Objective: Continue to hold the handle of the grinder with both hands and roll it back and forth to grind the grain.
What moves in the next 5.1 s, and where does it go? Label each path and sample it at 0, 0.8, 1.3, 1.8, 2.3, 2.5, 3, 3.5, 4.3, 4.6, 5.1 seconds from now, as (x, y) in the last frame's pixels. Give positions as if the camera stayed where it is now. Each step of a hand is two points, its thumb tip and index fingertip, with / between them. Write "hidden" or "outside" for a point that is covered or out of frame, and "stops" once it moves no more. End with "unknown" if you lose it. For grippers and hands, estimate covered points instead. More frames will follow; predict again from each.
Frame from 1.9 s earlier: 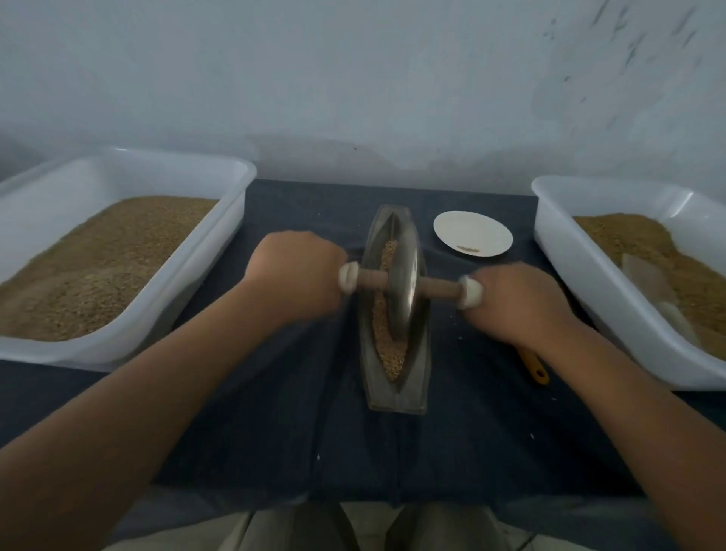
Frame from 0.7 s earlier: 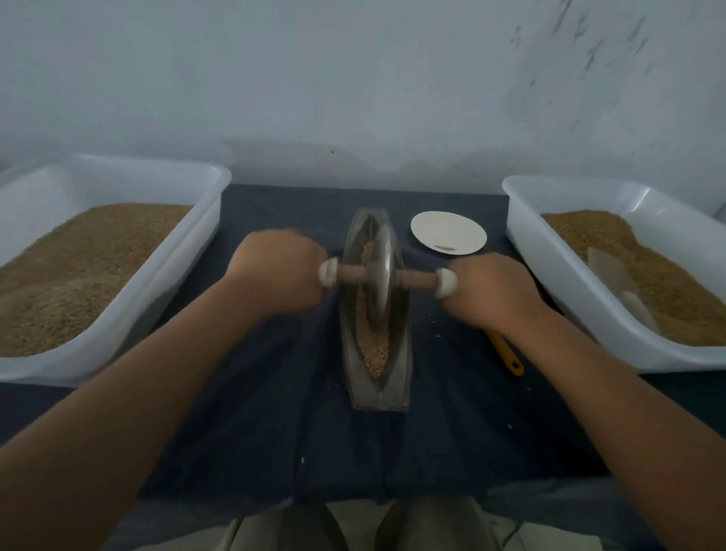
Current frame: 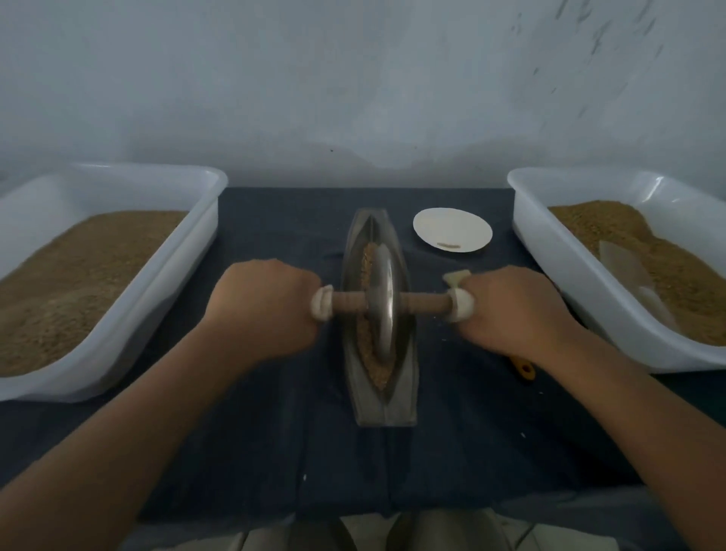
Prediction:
metal grinding wheel with wooden handle: (383, 302) (383, 308) (378, 306) (378, 262) (372, 245) (378, 281) (380, 248) (377, 259) (376, 246) (378, 312) (378, 289)
left hand: (312, 306)/(288, 312) (314, 306)/(285, 317) (310, 314)/(284, 322) (320, 267)/(301, 275) (324, 251)/(305, 257) (319, 283)/(295, 295) (328, 250)/(305, 255) (321, 262)/(302, 270) (325, 250)/(306, 257) (308, 314)/(282, 330) (316, 290)/(291, 303)
right hand: (451, 314)/(471, 314) (446, 318)/(470, 321) (451, 313)/(471, 314) (444, 266)/(462, 275) (442, 248)/(457, 254) (444, 286)/(468, 292) (442, 257)/(459, 259) (443, 265)/(460, 271) (444, 253)/(459, 255) (452, 314)/(474, 315) (446, 296)/(467, 299)

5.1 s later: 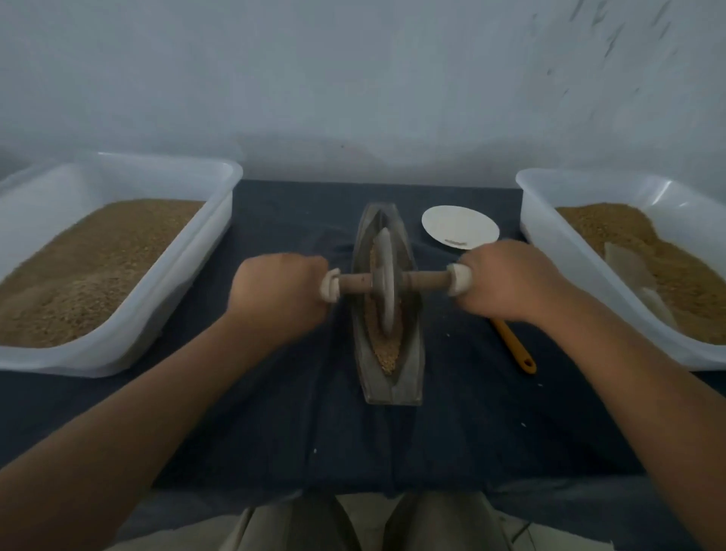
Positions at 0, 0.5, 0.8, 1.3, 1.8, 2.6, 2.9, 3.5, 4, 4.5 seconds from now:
metal grinding wheel with wooden handle: (387, 282) (381, 241) (390, 291) (399, 288) (386, 252) (389, 301) (382, 237) (386, 239) (389, 269) (390, 294)
left hand: (326, 281)/(303, 292) (335, 241)/(316, 253) (323, 292)/(299, 302) (340, 276)/(311, 286) (338, 251)/(314, 260) (323, 292)/(297, 306) (329, 243)/(316, 249) (335, 245)/(316, 250) (325, 277)/(308, 283) (326, 292)/(299, 305)
right hand: (453, 290)/(473, 294) (450, 248)/(461, 248) (458, 309)/(474, 308) (459, 314)/(471, 314) (450, 262)/(466, 269) (462, 317)/(479, 314) (450, 247)/(460, 247) (446, 250)/(463, 250) (451, 278)/(468, 281) (456, 299)/(479, 305)

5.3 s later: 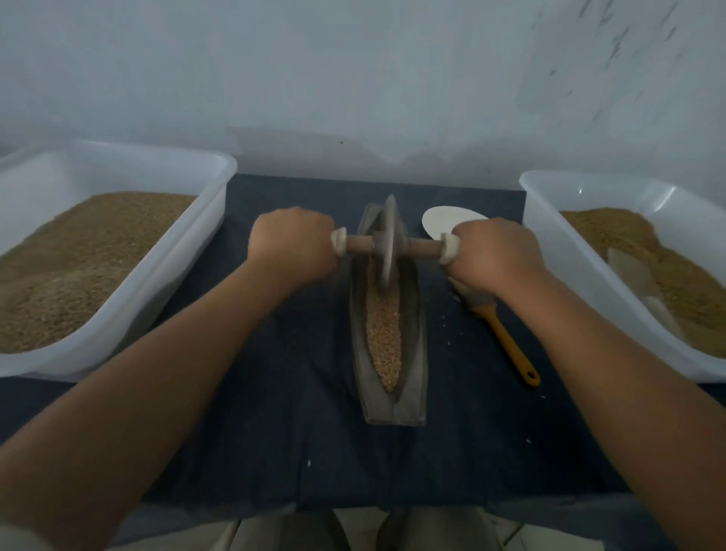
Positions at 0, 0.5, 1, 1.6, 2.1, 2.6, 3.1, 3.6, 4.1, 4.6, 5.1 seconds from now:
metal grinding wheel with wooden handle: (388, 244) (391, 274) (390, 299) (393, 307) (389, 297) (384, 261) (389, 239) (387, 259) (394, 290) (390, 308) (394, 288)
left hand: (332, 246)/(312, 253) (330, 267)/(308, 276) (318, 300)/(294, 307) (312, 309)/(292, 311) (324, 294)/(300, 305) (329, 257)/(308, 270) (339, 232)/(319, 241) (329, 257)/(311, 263) (322, 291)/(301, 296) (319, 303)/(290, 319) (323, 290)/(303, 292)
right hand: (449, 253)/(466, 261) (454, 291)/(471, 294) (461, 318)/(479, 317) (465, 326)/(482, 326) (459, 309)/(482, 311) (453, 265)/(471, 274) (448, 252)/(464, 259) (446, 265)/(468, 279) (457, 309)/(475, 310) (464, 322)/(473, 316) (461, 313)/(464, 309)

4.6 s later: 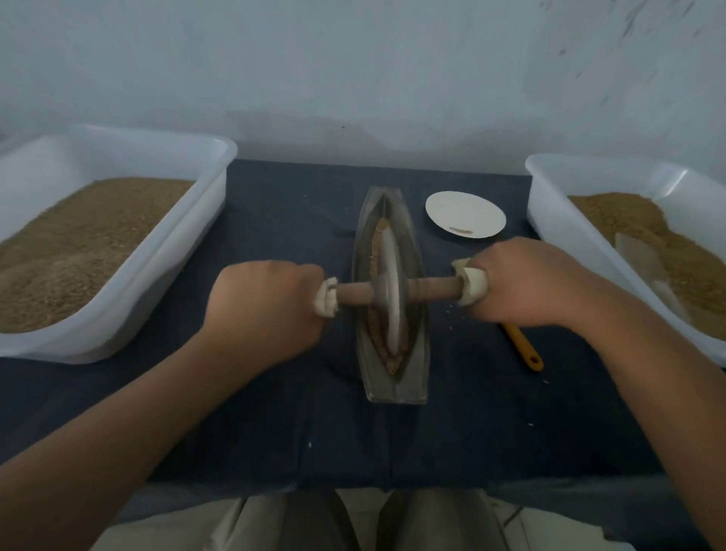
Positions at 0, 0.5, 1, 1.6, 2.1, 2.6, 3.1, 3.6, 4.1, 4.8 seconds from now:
metal grinding wheel with wooden handle: (390, 292) (395, 273) (394, 253) (392, 250) (387, 226) (392, 233) (394, 263) (396, 286) stops
left hand: (319, 287)/(290, 302) (323, 274)/(303, 276) (332, 248)/(310, 255) (335, 241)/(313, 256) (332, 225)/(315, 233) (337, 226)/(316, 237) (331, 260)/(306, 269) (328, 272)/(298, 287) stops
right hand: (465, 306)/(474, 300) (462, 298)/(466, 294) (456, 272)/(471, 275) (455, 267)/(470, 271) (450, 238)/(465, 239) (451, 239)/(468, 248) (452, 275)/(474, 279) (467, 309)/(452, 298) (464, 292)/(475, 290) (464, 305)/(464, 298)

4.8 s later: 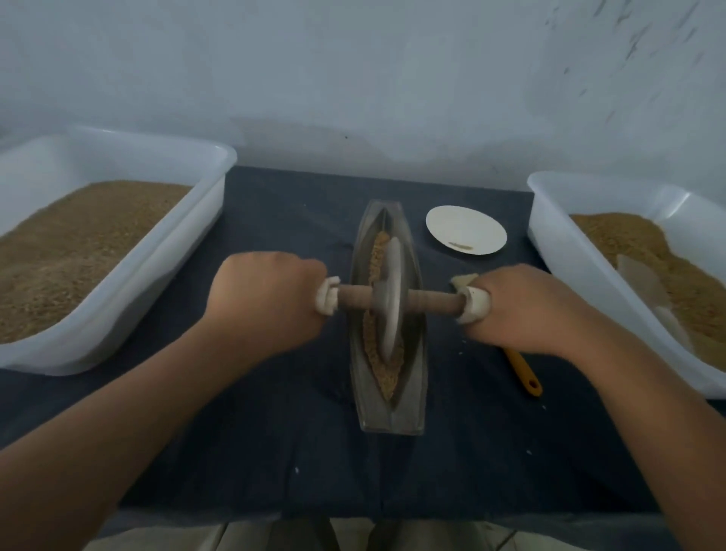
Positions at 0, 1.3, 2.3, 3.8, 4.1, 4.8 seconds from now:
metal grinding wheel with wooden handle: (391, 299) (385, 266) (394, 306) (395, 239) (393, 309) (395, 285)
left hand: (324, 291)/(293, 299) (323, 268)/(301, 277) (312, 307)/(290, 310) (335, 235)/(320, 238) (314, 305)/(292, 307) (329, 275)/(303, 287)
right hand: (463, 326)/(464, 317) (456, 275)/(476, 279) (473, 340)/(460, 329) (453, 256)/(468, 261) (468, 342)/(455, 323) (461, 311)/(475, 310)

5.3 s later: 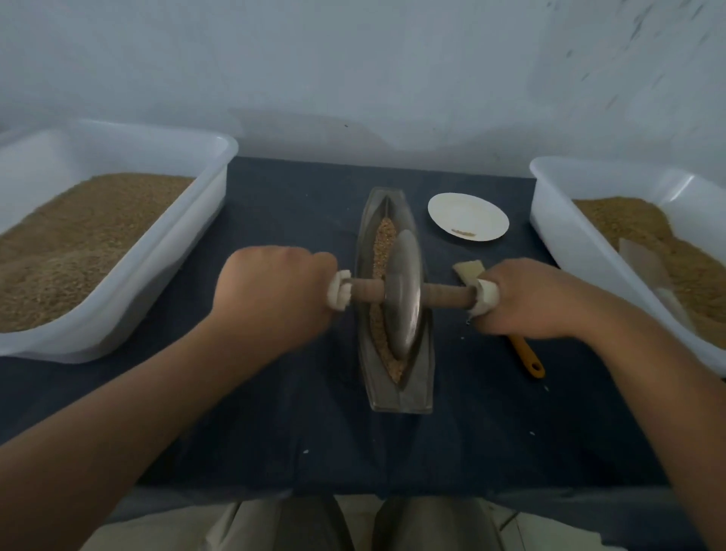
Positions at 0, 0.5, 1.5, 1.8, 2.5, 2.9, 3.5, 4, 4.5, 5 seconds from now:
metal grinding wheel with wooden handle: (404, 293) (397, 284) (391, 234) (397, 273) (395, 239) (394, 290) (401, 292) (400, 286) (391, 251) (395, 231)
left hand: (332, 280)/(304, 285) (329, 276)/(303, 285) (334, 232)/(317, 245) (332, 268)/(305, 278) (336, 235)/(320, 239) (317, 294)/(297, 295) (330, 282)/(301, 292) (329, 281)/(303, 291) (334, 249)/(312, 261) (341, 222)/(321, 235)
right hand: (471, 328)/(468, 318) (467, 313)/(461, 300) (459, 243)/(473, 246) (465, 294)/(476, 296) (458, 244)/(477, 259) (476, 316)/(467, 306) (475, 319)/(480, 315) (474, 319)/(475, 311) (460, 263)/(478, 266) (458, 233)/(476, 245)

